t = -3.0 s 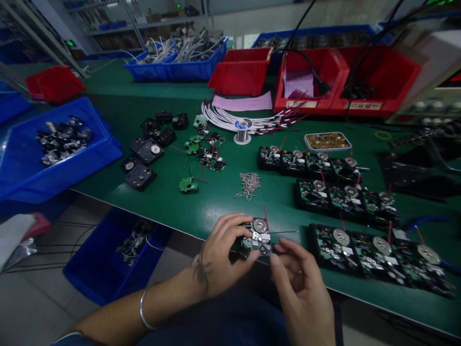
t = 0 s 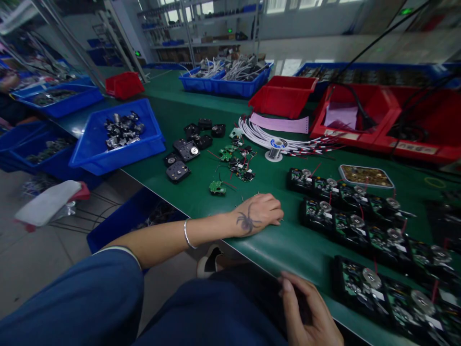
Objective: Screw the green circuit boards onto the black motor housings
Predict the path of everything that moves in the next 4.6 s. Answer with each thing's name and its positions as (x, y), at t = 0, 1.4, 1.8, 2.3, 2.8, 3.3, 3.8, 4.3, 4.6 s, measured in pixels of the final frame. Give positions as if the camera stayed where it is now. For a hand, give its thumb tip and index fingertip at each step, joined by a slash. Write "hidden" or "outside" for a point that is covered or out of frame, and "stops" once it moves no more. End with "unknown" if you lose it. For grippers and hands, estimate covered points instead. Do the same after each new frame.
green circuit board with wires: (217, 187) (290, 268) (296, 277) (287, 284) (278, 281) (276, 267) (278, 267) (279, 270) (275, 279)
left hand: (282, 225)/(276, 221) (281, 245)/(280, 228) (292, 221)/(291, 224) (309, 270)/(305, 272) (286, 267)/(289, 270) (236, 201)/(236, 203) (239, 209)/(239, 209) (266, 245)/(267, 239) (277, 268)/(279, 268)
right hand: (284, 282)/(280, 275) (301, 260)/(290, 261) (318, 267)/(301, 267) (310, 265)/(293, 271) (294, 261)/(280, 265) (292, 253)/(276, 258) (293, 254)/(280, 259) (293, 257)/(281, 262) (287, 257)/(278, 265)

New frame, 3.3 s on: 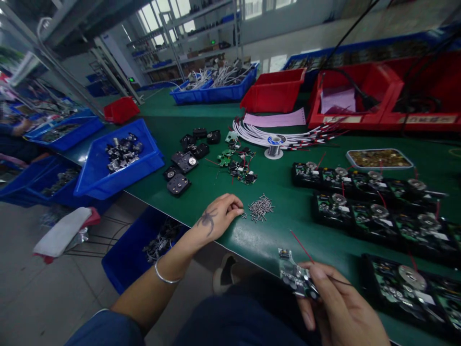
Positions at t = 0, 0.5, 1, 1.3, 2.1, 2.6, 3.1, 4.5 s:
green circuit board with wires: (296, 276) (298, 276) (300, 278) (298, 289) (297, 288) (294, 274) (294, 276) (311, 276)
left hand: (241, 208)/(241, 209) (245, 216)/(245, 216) (280, 254)/(279, 247) (296, 281)/(298, 281) (278, 291)/(298, 294) (274, 264)/(274, 251) (263, 233)/(262, 234) (270, 259)/(270, 259)
right hand: (311, 260)/(293, 266) (311, 260)/(298, 268) (312, 264)/(300, 270) (306, 265)/(297, 275) (299, 265)/(290, 272) (309, 259)/(298, 267) (313, 263)/(300, 270) (336, 266)/(320, 272)

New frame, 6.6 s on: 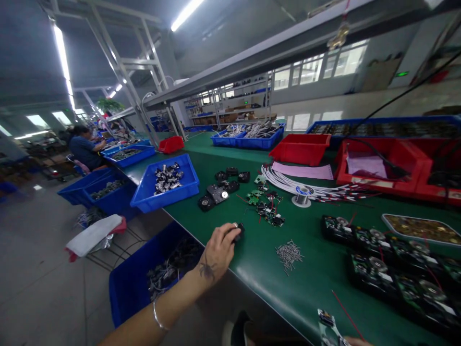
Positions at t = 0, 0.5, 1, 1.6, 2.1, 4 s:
green circuit board with wires: hidden hidden outside outside (345, 345) outside
black motor housing: (236, 233) (250, 262) (344, 343) (352, 339) (348, 335) outside
left hand: (230, 241)/(239, 229) (255, 285)/(250, 256) outside/(340, 321) outside outside/(335, 328) (284, 226)/(284, 219)

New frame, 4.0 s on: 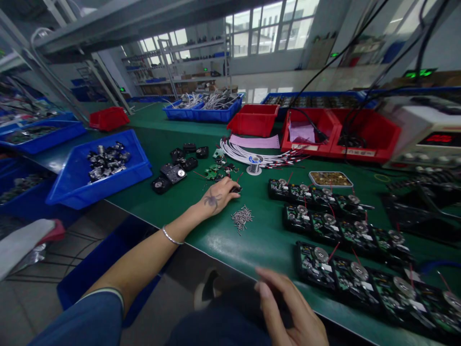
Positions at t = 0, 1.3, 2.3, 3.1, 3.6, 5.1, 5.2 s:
green circuit board with wires: (234, 188) (255, 286) (254, 298) (255, 287) (261, 279) (266, 284) (264, 284)
left hand: (239, 194)/(239, 187) (259, 259)/(259, 265) (248, 257)/(250, 270) (263, 312)/(258, 297) (240, 231)/(239, 235) (260, 310)/(262, 301) (245, 246)/(245, 246)
right hand: (263, 286)/(255, 270) (261, 281)/(253, 269) (264, 275)/(262, 282) (259, 272)/(256, 289) (272, 266)/(262, 271) (277, 267)/(268, 280) (273, 268)/(266, 284)

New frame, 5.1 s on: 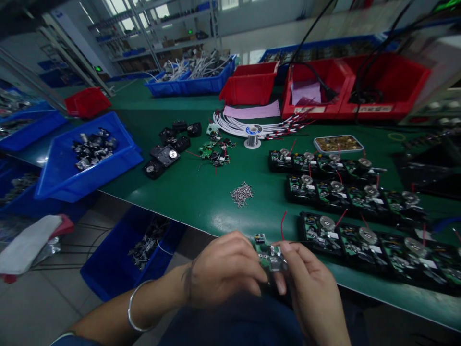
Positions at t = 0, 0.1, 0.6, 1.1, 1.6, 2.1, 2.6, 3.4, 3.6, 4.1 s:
green circuit board with wires: (269, 256) (268, 256) (266, 259) (269, 260) (274, 265) (276, 268) (281, 262) (292, 267) (294, 266) (294, 263)
left hand: (263, 283)/(265, 274) (245, 221)/(246, 221) (237, 201)/(235, 202) (236, 198)/(237, 202) (269, 250)/(274, 248) (277, 258)/(280, 256) (255, 204)/(253, 205) (285, 256)/(292, 258) (287, 261)/(291, 263) (242, 208)/(239, 207)
right hand: (281, 239)/(271, 252) (277, 240)/(270, 255) (275, 242)/(268, 259) (280, 243)/(272, 258) (285, 242)/(274, 257) (284, 244)/(276, 261) (297, 245)/(281, 258) (306, 246)/(292, 257) (306, 247)/(291, 258) (311, 247)/(295, 259)

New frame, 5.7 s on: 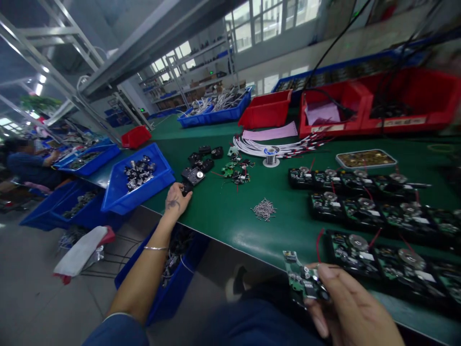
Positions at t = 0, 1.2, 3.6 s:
green circuit board with wires: hidden (302, 261) (279, 179)
black motor housing: (185, 188) (306, 256) (280, 180)
green circuit board with wires: (241, 177) (241, 177) (240, 189)
left hand: (190, 193)/(182, 188) (294, 272)/(296, 259) (252, 200)/(246, 188)

